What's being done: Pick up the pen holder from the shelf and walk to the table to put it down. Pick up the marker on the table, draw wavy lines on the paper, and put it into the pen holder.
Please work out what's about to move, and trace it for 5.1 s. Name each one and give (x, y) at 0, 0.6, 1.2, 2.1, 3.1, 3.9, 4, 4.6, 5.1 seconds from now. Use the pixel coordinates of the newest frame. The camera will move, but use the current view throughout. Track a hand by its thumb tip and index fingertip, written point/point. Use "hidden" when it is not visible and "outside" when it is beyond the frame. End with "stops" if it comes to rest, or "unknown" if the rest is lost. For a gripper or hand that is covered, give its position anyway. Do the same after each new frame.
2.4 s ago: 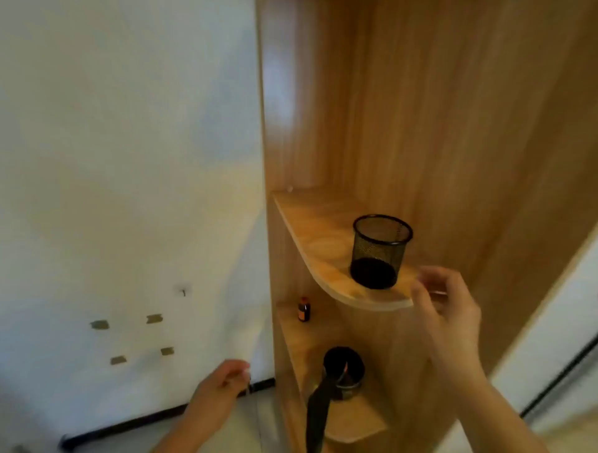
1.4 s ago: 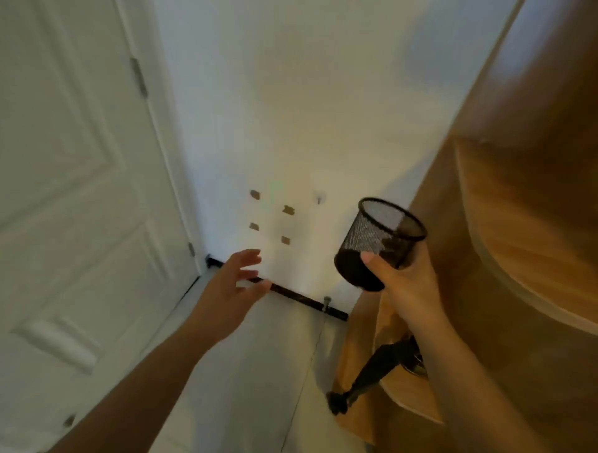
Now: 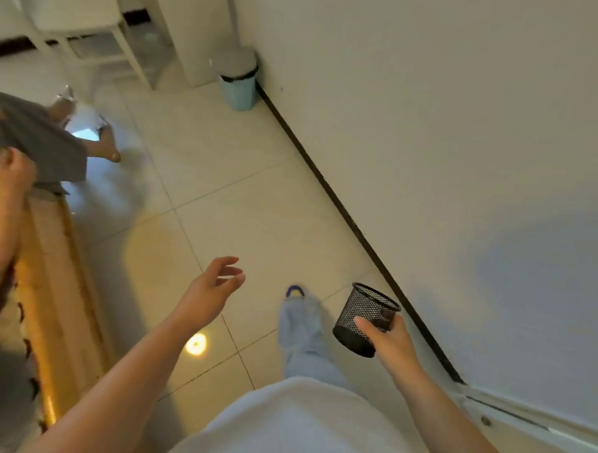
black mesh pen holder: (365, 319) (251, 109) outside outside outside outside outside outside outside
left hand: (242, 274)/(240, 259) (152, 165)/(150, 169) outside outside outside outside outside outside outside
right hand: (354, 320)/(370, 309) (242, 113)/(257, 110) (184, 5)/(194, 3) outside outside outside outside outside outside

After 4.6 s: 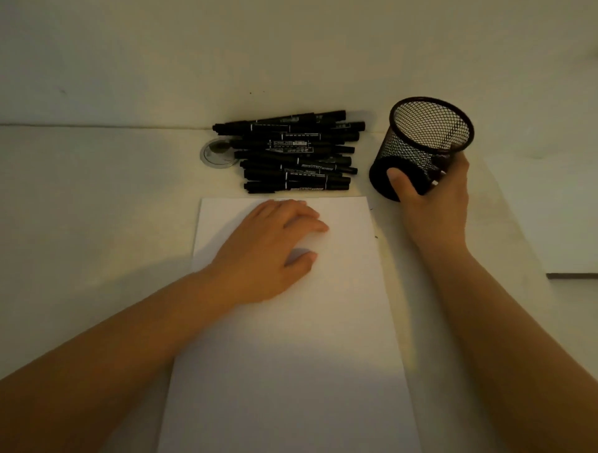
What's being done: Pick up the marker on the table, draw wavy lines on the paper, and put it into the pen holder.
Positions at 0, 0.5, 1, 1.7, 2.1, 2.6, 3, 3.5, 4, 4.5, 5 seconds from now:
thick black marker: hidden hidden hidden (282, 116) (279, 104) (298, 173) (300, 200) (294, 196) (285, 173) (269, 175) (244, 195)
left hand: (314, 248)/(325, 221) (261, 255)/(271, 220) (255, 243)/(259, 209) (250, 239)/(254, 205) (250, 240)/(254, 205) (242, 230)/(223, 186) (246, 223)/(249, 206) (254, 233)/(255, 216) (248, 214)/(261, 248) (214, 250)/(227, 234) (216, 246)/(225, 231)
right hand: (393, 168)/(446, 141) (402, 238)/(414, 201) (307, 150)/(303, 135) (299, 118)/(301, 103) (293, 107)/(297, 99) (331, 151)/(317, 159) (336, 169)/(317, 183) (275, 185)/(258, 206) (263, 165)/(253, 200) (235, 177)/(225, 176) (219, 202)/(222, 201)

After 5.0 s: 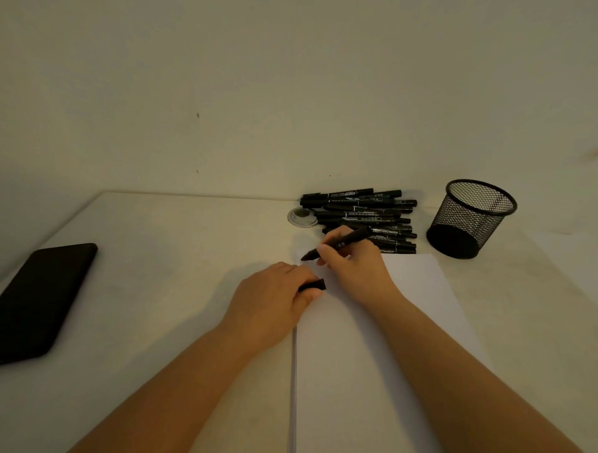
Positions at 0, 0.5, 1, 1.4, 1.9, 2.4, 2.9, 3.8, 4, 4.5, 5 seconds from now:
thick black marker: (339, 243) (370, 240) (342, 253) (358, 259) (358, 262) (356, 234) (473, 145) (462, 192) (459, 193) (470, 202) (470, 202)
slim black marker: hidden hidden hidden hidden hidden hidden hidden (338, 197) (338, 196) (335, 188) (373, 201)
left hand: (321, 281)/(322, 271) (311, 275)/(311, 273) (312, 275)/(312, 273) (320, 273)/(315, 276) (317, 277)/(327, 300) (325, 239)/(318, 243) (380, 169)/(377, 184) (310, 215)/(315, 194) (314, 208)/(315, 197) (311, 192)/(306, 192) (345, 227)/(347, 226)
right hand: (319, 248)/(321, 247) (352, 235)/(352, 241) (328, 245)/(333, 255) (337, 244)/(348, 260) (328, 248)/(340, 268) (366, 234)/(370, 212) (461, 147)/(464, 134) (459, 185)/(465, 196) (459, 184)/(461, 197) (461, 175)/(462, 165) (398, 207)/(391, 207)

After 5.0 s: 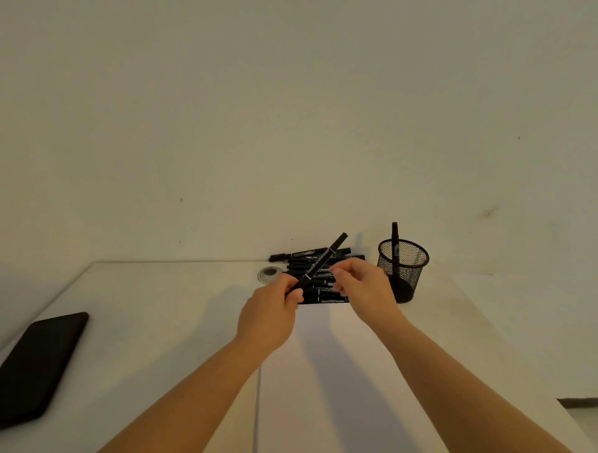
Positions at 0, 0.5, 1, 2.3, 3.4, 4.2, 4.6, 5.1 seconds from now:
slim black marker: (318, 263) (326, 281) (353, 277) (345, 300) (306, 314) (382, 241) (408, 244) (389, 250)
left hand: (297, 285)/(300, 284) (302, 303)/(310, 319) (292, 332)/(292, 334) (287, 329)/(291, 330) (281, 322)/(287, 331) (321, 260)/(318, 269) (300, 252)/(299, 251) (313, 257)/(310, 252)
right hand: (335, 268)/(328, 269) (315, 280)/(312, 301) (326, 278)/(323, 287) (324, 299)/(323, 305) (288, 319)/(287, 317) (382, 244)/(381, 236) (404, 243)/(410, 233) (388, 245)/(392, 247)

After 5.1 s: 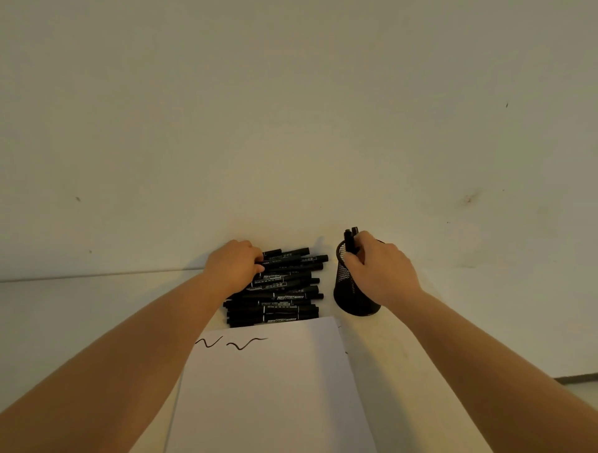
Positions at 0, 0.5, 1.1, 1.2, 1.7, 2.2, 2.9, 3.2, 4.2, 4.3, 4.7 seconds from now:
thick black marker: (262, 256) (274, 245) (298, 331) (299, 349) (294, 370) (323, 319) (308, 318) (337, 312) (287, 358) (289, 359) (297, 368)
left hand: (263, 261)/(262, 254) (265, 247)/(260, 243) (257, 337)/(264, 324) (262, 354)/(266, 335) (249, 390)/(255, 426) (231, 364)/(236, 378) (242, 358)/(245, 361) (244, 357)/(246, 361) (253, 368)/(255, 362) (253, 373)/(254, 364) (253, 378)/(253, 376)
right hand: (347, 247)/(352, 248) (349, 244)/(344, 243) (310, 304)/(301, 321) (292, 320)/(290, 344) (270, 348)/(278, 373) (295, 316)/(293, 314) (294, 314)/(292, 322) (321, 306)/(319, 312) (280, 326)/(270, 358) (282, 326)/(271, 359) (287, 334)/(282, 371)

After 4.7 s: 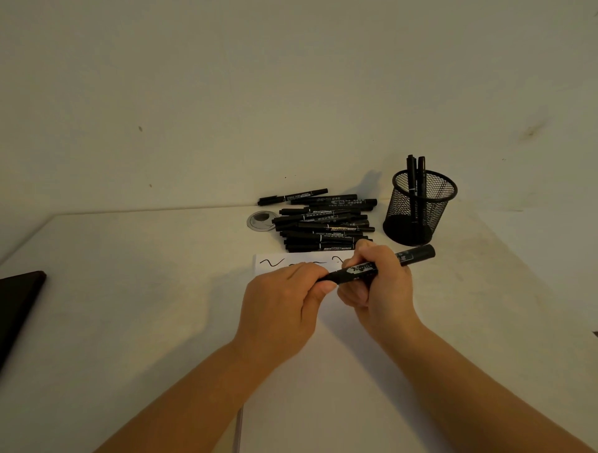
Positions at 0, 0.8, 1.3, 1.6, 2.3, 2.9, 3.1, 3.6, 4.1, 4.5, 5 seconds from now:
thick black marker: (374, 267) (363, 264) (332, 262) (368, 232) (450, 170) (429, 190) stops
thick black marker: hidden hidden hidden hidden (336, 207) (339, 207) (340, 202) (394, 182) (410, 228) (426, 244) (436, 246)
left hand: (334, 274)/(325, 281) (318, 274)/(332, 296) (307, 254)/(312, 265) (373, 215)/(366, 235) (338, 200)/(332, 197) (344, 205)/(335, 198) (339, 199)/(332, 199) (382, 188)/(380, 195) (365, 232)/(354, 244) (346, 264)/(345, 298) (319, 245)/(317, 258)
right hand: (354, 248)/(356, 273) (338, 248)/(339, 274) (342, 252)/(338, 258) (368, 234)/(363, 225) (461, 151)/(475, 138) (435, 170)/(433, 155) (439, 171)/(439, 151) (392, 166)/(384, 185) (374, 216)/(378, 234) (399, 232)/(414, 247) (402, 244)/(400, 241)

